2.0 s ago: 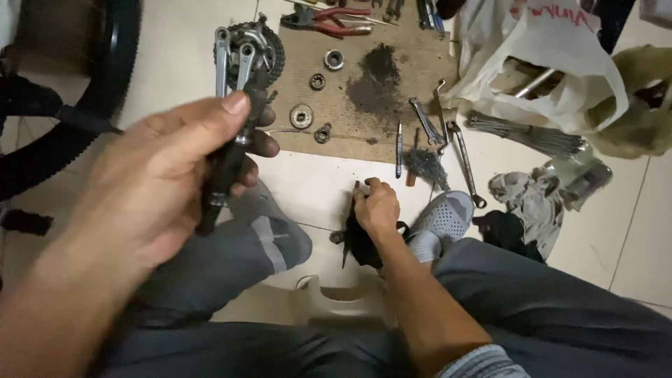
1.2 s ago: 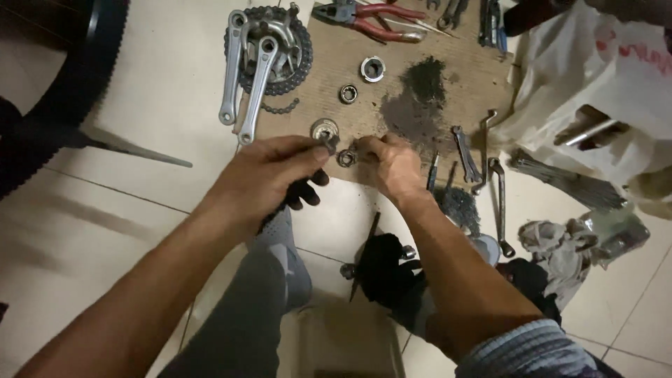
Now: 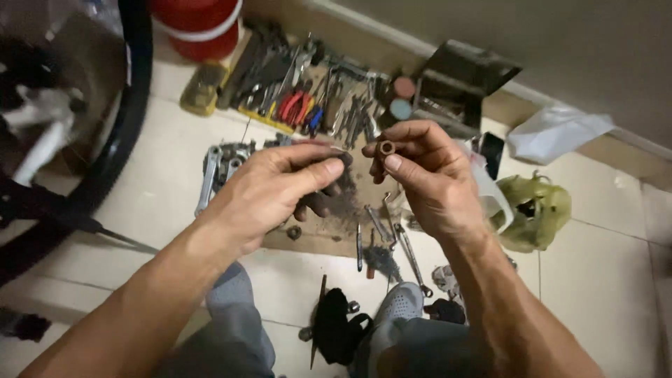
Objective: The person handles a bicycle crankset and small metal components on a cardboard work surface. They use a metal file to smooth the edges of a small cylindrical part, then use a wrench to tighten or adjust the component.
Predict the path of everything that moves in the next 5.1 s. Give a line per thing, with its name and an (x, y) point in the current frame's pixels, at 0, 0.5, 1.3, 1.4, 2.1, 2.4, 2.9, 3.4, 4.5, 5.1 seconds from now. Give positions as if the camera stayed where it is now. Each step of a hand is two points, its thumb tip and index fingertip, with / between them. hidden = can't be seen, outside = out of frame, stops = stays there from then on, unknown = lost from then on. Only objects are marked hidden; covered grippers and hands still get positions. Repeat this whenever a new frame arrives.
black bottom bracket spindle: (320, 176) (411, 243) (404, 241) (406, 245) (403, 246) (395, 245) (399, 254) (397, 248) (415, 254) (397, 248)
small rusty flanged nut: (386, 148) (457, 217) (442, 221) (444, 225) (448, 239) (443, 242) (444, 249) (446, 257) (430, 240) (432, 242)
left hand: (348, 165)/(356, 160) (447, 243)/(453, 221) (431, 245)/(437, 223) (433, 247)/(441, 224) (432, 250)/(439, 224) (427, 253)/(426, 232) (422, 256)/(426, 238) (425, 264)/(434, 248) (395, 250)/(422, 247) (430, 260)/(424, 243)
right hand: (387, 161)/(389, 132) (471, 231)/(456, 193) (441, 237)/(440, 203) (438, 239)/(439, 204) (453, 252)/(448, 225) (454, 254)/(445, 227) (448, 255)/(441, 238) (451, 270)/(450, 253) (440, 238)/(441, 256) (445, 246)/(446, 258)

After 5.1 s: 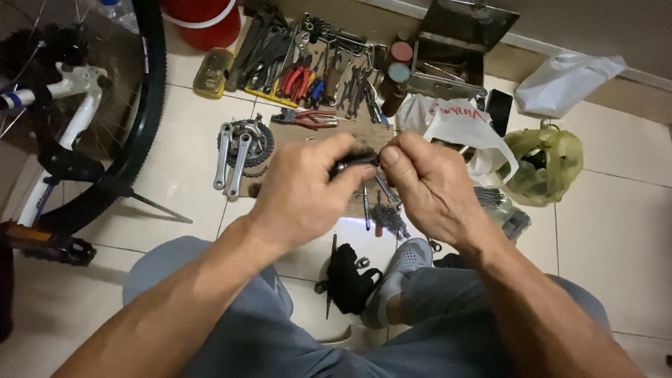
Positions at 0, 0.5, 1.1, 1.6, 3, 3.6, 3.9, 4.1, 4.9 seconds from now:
black bottom bracket spindle: (349, 164) (314, 139) (292, 167) (280, 176) (287, 153) (259, 162) (260, 158) (275, 153) (287, 148)
small rusty flanged nut: (379, 159) (335, 121) (324, 109) (308, 138) (315, 121) (288, 134) (284, 127) (297, 125) (311, 126)
double-ended swivel socket wrench: (341, 274) (341, 274) (341, 274) (341, 274) (341, 274) (341, 274) (341, 274) (341, 274) (374, 242)
long offset ring wrench: (430, 240) (430, 240) (430, 240) (412, 178) (384, 162) (412, 204) (408, 202) (422, 216) (422, 216)
left hand: (375, 168)/(372, 160) (337, 138)/(343, 122) (315, 125)/(331, 128) (297, 157)/(314, 149) (304, 139)/(319, 134) (279, 149)/(284, 144) (274, 141)/(284, 140) (284, 141)/(299, 122) (303, 141)/(313, 128)
right hand: (386, 155)/(396, 175) (402, 118)/(400, 142) (392, 237)/(394, 237) (416, 210)/(416, 203) (381, 169)/(372, 153) (401, 202)/(402, 197) (402, 202)/(399, 193) (379, 229)/(379, 227) (388, 242)/(380, 240)

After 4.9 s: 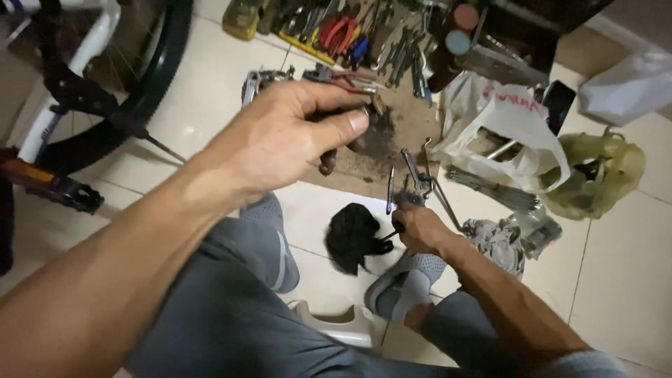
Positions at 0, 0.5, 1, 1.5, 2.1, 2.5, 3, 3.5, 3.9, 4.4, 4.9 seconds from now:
black bottom bracket spindle: (341, 126) (366, 132) (357, 189) (350, 173) (350, 161) (349, 168) (372, 172) (371, 179) (363, 185) (366, 178) (368, 194)
small rusty flanged nut: (377, 104) (406, 98) (431, 143) (414, 125) (401, 119) (399, 111) (434, 122) (441, 140) (439, 130) (437, 124) (437, 145)
double-ended swivel socket wrench: (397, 231) (453, 214) (513, 201) (498, 161) (505, 145) (507, 147) (547, 203) (498, 168) (508, 165) (522, 153) (539, 156)
left hand: (365, 122)/(376, 105) (406, 145)/(399, 104) (428, 206)/(423, 178) (399, 192)/(416, 164) (403, 176)/(423, 152) (401, 175)/(419, 155) (422, 146)/(430, 115) (423, 153)/(436, 160) (417, 148)/(428, 166) (419, 146)/(430, 150) (441, 213)/(435, 192)
right hand: (409, 233)/(401, 228) (475, 213)/(457, 197) (573, 175)/(576, 149) (563, 145)/(561, 82) (620, 93)/(573, 91) (618, 102)/(592, 112) (552, 119)/(513, 115) (477, 151)/(467, 114) (477, 155)/(480, 116) (487, 150)/(509, 83) (586, 94)/(598, 104)

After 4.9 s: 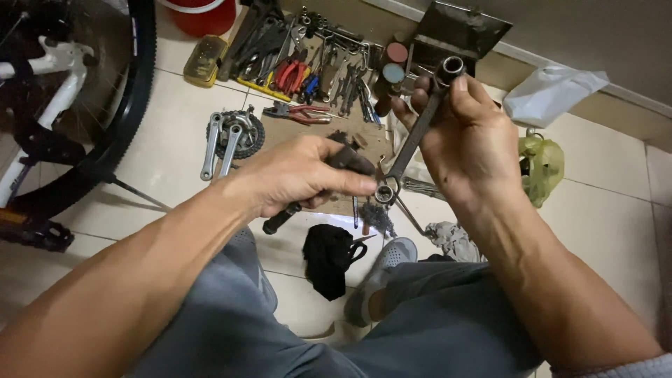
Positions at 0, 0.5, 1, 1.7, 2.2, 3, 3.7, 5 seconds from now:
black bottom bracket spindle: (312, 187) (322, 184) (312, 179) (316, 179) (317, 194) (342, 175) (350, 164) (348, 162)
small rusty flanged nut: (359, 141) (366, 138) (349, 123) (370, 134) (379, 164) (392, 170) (389, 152) (387, 150)
double-ended swivel socket wrench: (417, 131) (412, 145) (400, 141) (408, 166) (404, 171) (422, 181) (424, 146) (420, 150)
left hand: (369, 191)/(368, 180) (374, 192)/(362, 184) (363, 186)/(335, 175) (353, 152)/(365, 170) (359, 175)/(369, 192) (376, 182)/(387, 182) (372, 165)/(390, 157) (377, 158)/(390, 167)
right hand: (456, 90)/(459, 94) (433, 111)/(443, 86) (367, 194)/(361, 160) (412, 147)/(392, 128) (410, 158)/(388, 141) (423, 162)/(398, 148) (408, 162)/(422, 131) (408, 163)/(412, 135)

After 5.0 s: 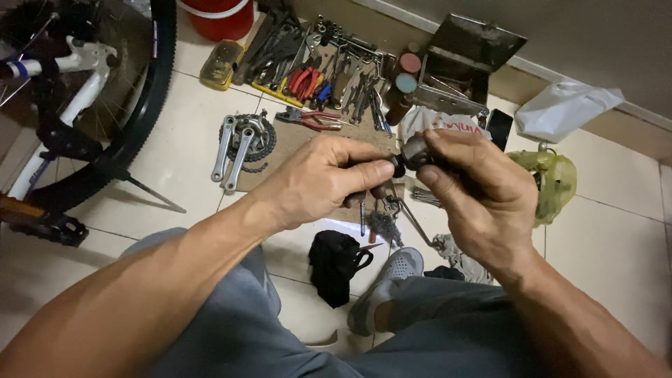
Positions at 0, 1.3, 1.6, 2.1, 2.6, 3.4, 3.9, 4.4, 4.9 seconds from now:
black bottom bracket spindle: (362, 171) (361, 171) (344, 195) (370, 169) (360, 163) (367, 169) (369, 153) (330, 150) (326, 182)
small rusty flanged nut: (402, 161) (404, 157) (402, 163) (392, 162) (399, 144) (398, 138) (397, 140) (356, 132) (342, 174)
double-ended swivel socket wrench: (436, 163) (435, 185) (439, 163) (429, 163) (461, 181) (482, 188) (492, 223) (443, 254) (431, 259)
left hand: (392, 169)/(404, 178) (392, 167)/(396, 179) (387, 172)/(397, 192) (383, 177)/(372, 186) (389, 154)/(400, 158) (388, 154)/(404, 135) (379, 154)/(390, 138) (347, 143)/(357, 139) (337, 181)/(339, 175)
right hand: (423, 175)/(428, 147) (422, 160)/(419, 134) (427, 169)/(425, 136) (414, 174)/(409, 147) (447, 137)/(443, 121) (443, 162)/(449, 133) (460, 206)/(459, 191) (429, 253)/(432, 245) (425, 265)/(427, 256)

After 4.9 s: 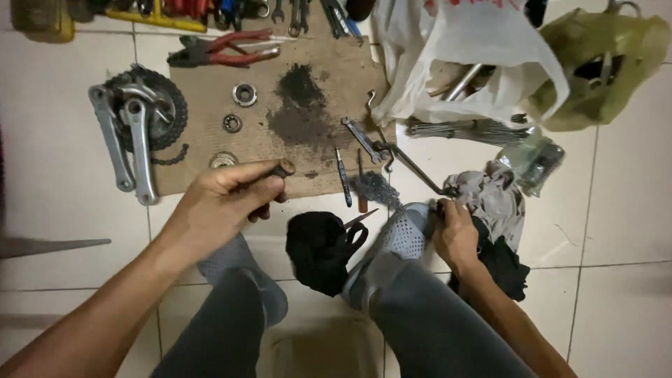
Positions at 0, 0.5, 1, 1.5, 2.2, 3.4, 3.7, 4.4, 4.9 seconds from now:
black bottom bracket spindle: (262, 189) (260, 187) (261, 178) (278, 178) (268, 198) (278, 203) (282, 207) (283, 186) (276, 176)
small rusty flanged nut: (287, 167) (277, 153) (279, 151) (300, 151) (290, 154) (303, 166) (308, 169) (306, 141) (293, 120)
steel wool scrubber: (375, 189) (375, 189) (383, 177) (383, 152) (396, 161) (401, 173) stops
left hand: (277, 188)/(283, 164) (271, 162)/(279, 157) (278, 155)/(287, 164) (289, 158)/(304, 158) (282, 160)/(291, 175) (297, 168)/(305, 184) (302, 168)/(305, 184) (297, 151)/(307, 145) (283, 128)/(293, 136)
right hand: (437, 216)/(439, 202) (434, 186)/(442, 176) (387, 191)/(394, 161) (376, 179)/(384, 143) (388, 182)/(404, 157) (408, 184)/(416, 178) (365, 217)/(357, 215) (355, 223)/(355, 220) (374, 230)/(356, 216)

